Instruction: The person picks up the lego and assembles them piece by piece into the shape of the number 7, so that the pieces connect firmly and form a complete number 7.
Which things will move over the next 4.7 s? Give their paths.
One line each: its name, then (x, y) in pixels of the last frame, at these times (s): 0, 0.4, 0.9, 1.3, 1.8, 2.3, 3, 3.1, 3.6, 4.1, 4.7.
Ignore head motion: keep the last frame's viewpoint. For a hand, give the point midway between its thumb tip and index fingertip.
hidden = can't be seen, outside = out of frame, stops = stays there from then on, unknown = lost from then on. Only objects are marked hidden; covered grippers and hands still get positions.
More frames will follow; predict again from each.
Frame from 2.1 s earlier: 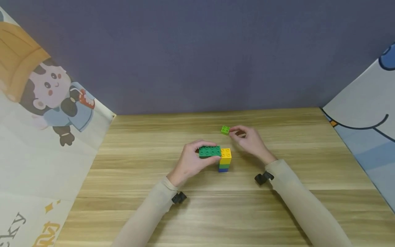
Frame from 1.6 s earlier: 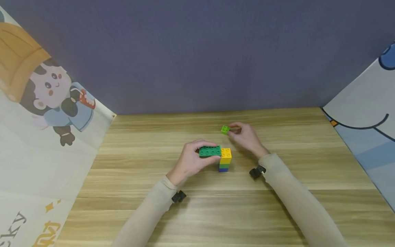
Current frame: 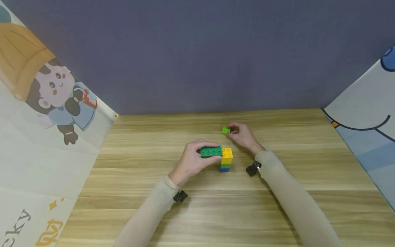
small lime green lego brick: (226, 130) (226, 131) (224, 133) (223, 135) (224, 138) (226, 138) (226, 144) (226, 146) (228, 149) stops
right hand: (229, 131) (229, 131) (227, 133) (226, 135) (227, 137) (228, 137) (231, 143) (231, 145) (231, 151) stops

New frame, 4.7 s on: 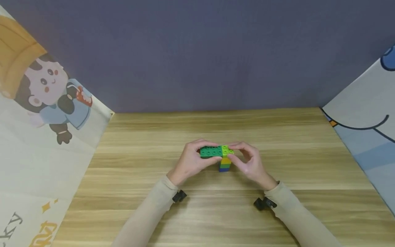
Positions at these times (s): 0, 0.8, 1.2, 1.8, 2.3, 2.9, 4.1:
left hand: (222, 154) (217, 155) (206, 158) (206, 158) (205, 159) (204, 156) (204, 146)
right hand: (230, 154) (230, 154) (231, 153) (233, 152) (236, 160) (233, 162) (227, 160)

